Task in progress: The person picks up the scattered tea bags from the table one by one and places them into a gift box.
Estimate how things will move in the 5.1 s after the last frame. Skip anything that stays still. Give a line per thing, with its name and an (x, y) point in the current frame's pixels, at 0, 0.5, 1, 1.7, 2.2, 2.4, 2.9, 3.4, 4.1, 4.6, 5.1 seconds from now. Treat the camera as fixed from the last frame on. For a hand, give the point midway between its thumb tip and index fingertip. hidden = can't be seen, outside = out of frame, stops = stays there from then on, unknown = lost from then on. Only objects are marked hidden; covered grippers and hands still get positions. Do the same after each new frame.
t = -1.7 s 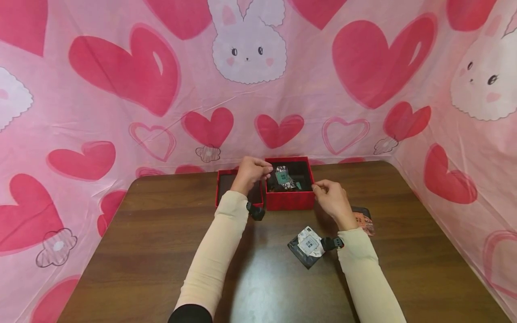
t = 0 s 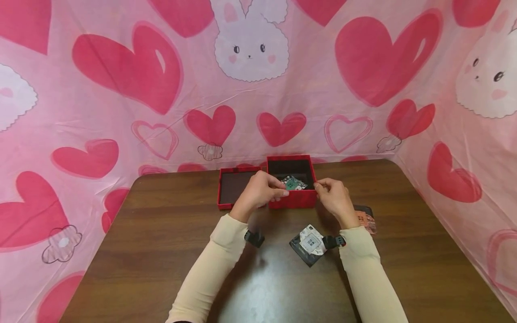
white and black tea bag packet: (309, 245) (309, 245) (309, 245) (309, 245) (309, 245) (308, 244) (310, 242) (309, 249) (306, 245) (303, 237) (301, 229)
left hand: (288, 193) (291, 211) (292, 225) (296, 238) (294, 250) (294, 250) (294, 247) (293, 244) (291, 233) (288, 227) (285, 217)

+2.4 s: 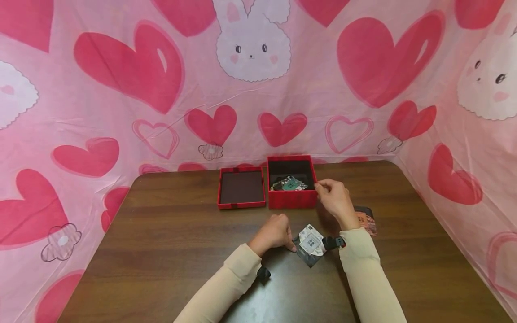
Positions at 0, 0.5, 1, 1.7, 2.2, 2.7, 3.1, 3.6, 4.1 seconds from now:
white and black tea bag packet: (309, 245) (310, 243) (309, 249) (306, 245) (303, 238) (301, 229) (300, 220) (297, 211) (298, 202)
left hand: (294, 251) (294, 248) (293, 244) (291, 234) (288, 227) (286, 217) (284, 210) (282, 200) (283, 192)

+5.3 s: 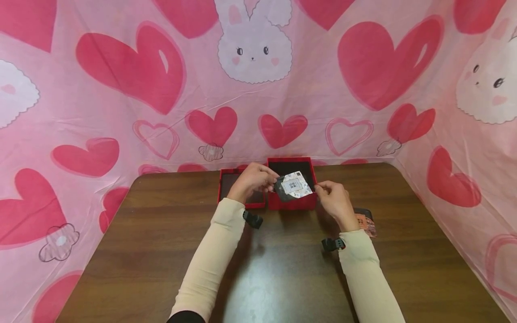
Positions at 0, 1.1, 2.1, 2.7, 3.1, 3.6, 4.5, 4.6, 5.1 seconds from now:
white and black tea bag packet: (292, 187) (290, 173) (287, 182) stops
left hand: (277, 179) (276, 169) (266, 177) (271, 188) stops
right hand: (317, 187) (317, 187) (317, 187) (317, 187) (317, 187) (331, 186) (367, 196) (370, 199) (374, 208)

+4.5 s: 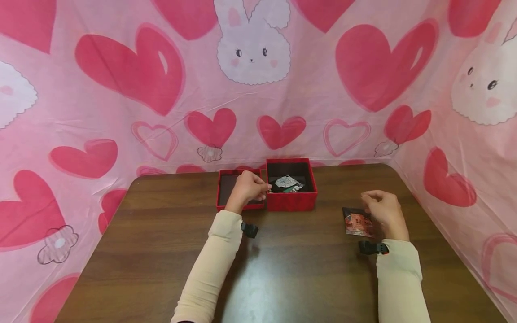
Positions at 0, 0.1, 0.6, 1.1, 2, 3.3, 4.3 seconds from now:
orange tea bag packet: (358, 222) (358, 222) (358, 222) (358, 222) (359, 223) (361, 222) (359, 197)
right hand: (364, 196) (368, 199) (372, 209) (370, 215) (372, 218) (377, 214) (377, 193)

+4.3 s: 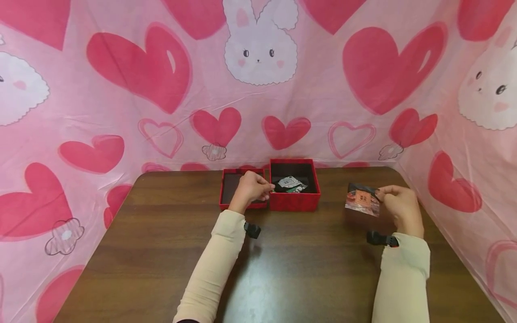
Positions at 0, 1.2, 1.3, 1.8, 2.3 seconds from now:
orange tea bag packet: (363, 199) (339, 186) (336, 185) (320, 179) (300, 174)
right hand: (381, 196) (354, 181) (351, 179) (334, 174) (313, 167)

